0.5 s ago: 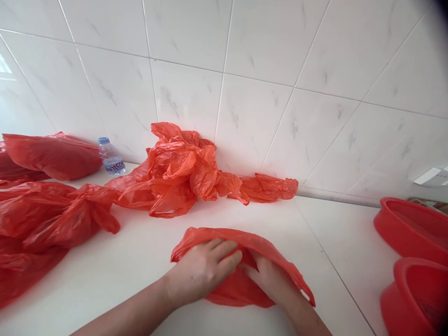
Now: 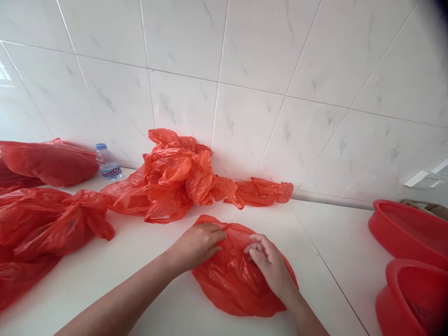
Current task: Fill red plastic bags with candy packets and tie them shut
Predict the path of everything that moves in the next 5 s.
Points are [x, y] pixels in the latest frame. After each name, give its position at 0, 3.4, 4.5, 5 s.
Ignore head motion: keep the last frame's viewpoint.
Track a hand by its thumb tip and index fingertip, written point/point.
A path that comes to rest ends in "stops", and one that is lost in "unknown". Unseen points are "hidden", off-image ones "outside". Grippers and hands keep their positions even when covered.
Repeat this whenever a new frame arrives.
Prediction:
red plastic bag: [239, 271] [247, 271] [248, 269] [250, 271]
left hand: [218, 247]/[225, 244] [202, 233]/[203, 229] [204, 235]/[205, 230] [204, 237]/[205, 230]

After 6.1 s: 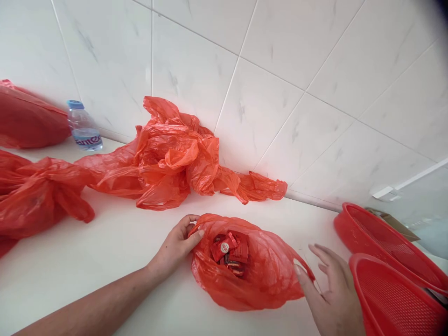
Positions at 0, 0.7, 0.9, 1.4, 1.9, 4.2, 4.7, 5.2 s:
red plastic bag: [246, 264] [306, 278] [321, 262] hidden hidden outside [97, 249] [62, 188]
handful of red candy packets: [230, 251] [255, 243] hidden hidden hidden hidden hidden hidden
left hand: [207, 229]/[206, 223] [227, 185]/[220, 174] [253, 184]/[244, 156] [272, 220]/[284, 230] [282, 248]/[280, 254] [134, 288]/[148, 292] unknown
right hand: [300, 267]/[310, 248] [343, 230]/[336, 225] [356, 212]/[347, 214] [294, 242]/[275, 215] [291, 221]/[280, 245] unknown

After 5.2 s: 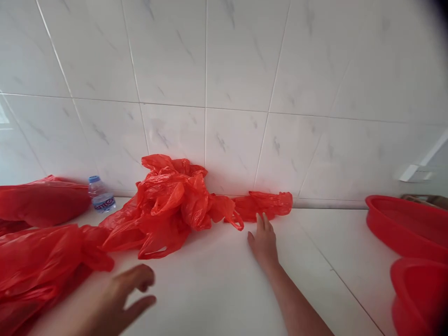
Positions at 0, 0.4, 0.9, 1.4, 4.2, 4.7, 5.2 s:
red plastic bag: [266, 205] [269, 215] [278, 229] [290, 246] [259, 281] [268, 299] [301, 327]
red plastic bag: [225, 210] [225, 210] [247, 258] hidden [241, 224] stops
left hand: [157, 305]/[163, 297] [220, 265]/[226, 243] [242, 266]/[244, 239] unknown
right hand: [253, 233]/[257, 216] [253, 238]/[254, 231] unknown

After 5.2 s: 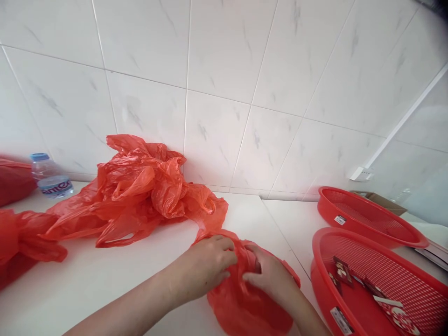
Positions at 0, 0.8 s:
red plastic bag: [249, 291] [234, 302]
left hand: [221, 271]/[227, 274] [212, 301]/[228, 271]
right hand: [249, 276]/[241, 247] [240, 299]/[239, 263]

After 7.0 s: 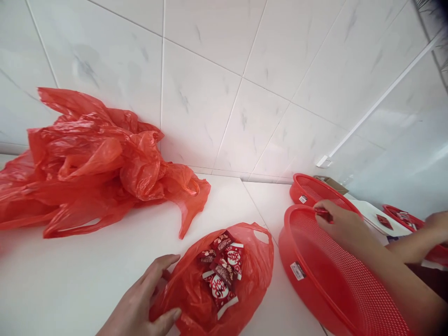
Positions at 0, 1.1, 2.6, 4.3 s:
red plastic bag: [221, 280] [200, 310] [193, 253] [194, 255]
bunch of red, white and brown candy packets: [222, 273] [206, 304] hidden hidden
left hand: [173, 304]/[179, 260] [121, 291]/[131, 246] [180, 254]/[183, 245] [193, 280]/[191, 234]
right hand: [318, 215]/[315, 213] [269, 239]/[262, 249] [201, 253]/[200, 233] unknown

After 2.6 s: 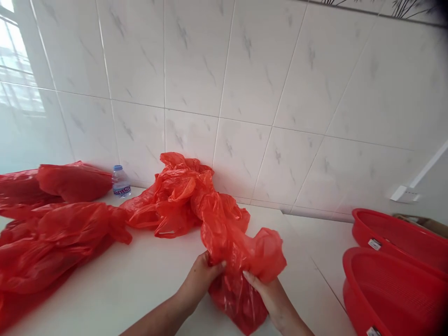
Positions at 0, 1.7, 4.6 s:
red plastic bag: [239, 266] [239, 269] [50, 230]
left hand: [230, 261]/[231, 258] [240, 288]/[236, 252] [87, 229]/[90, 212]

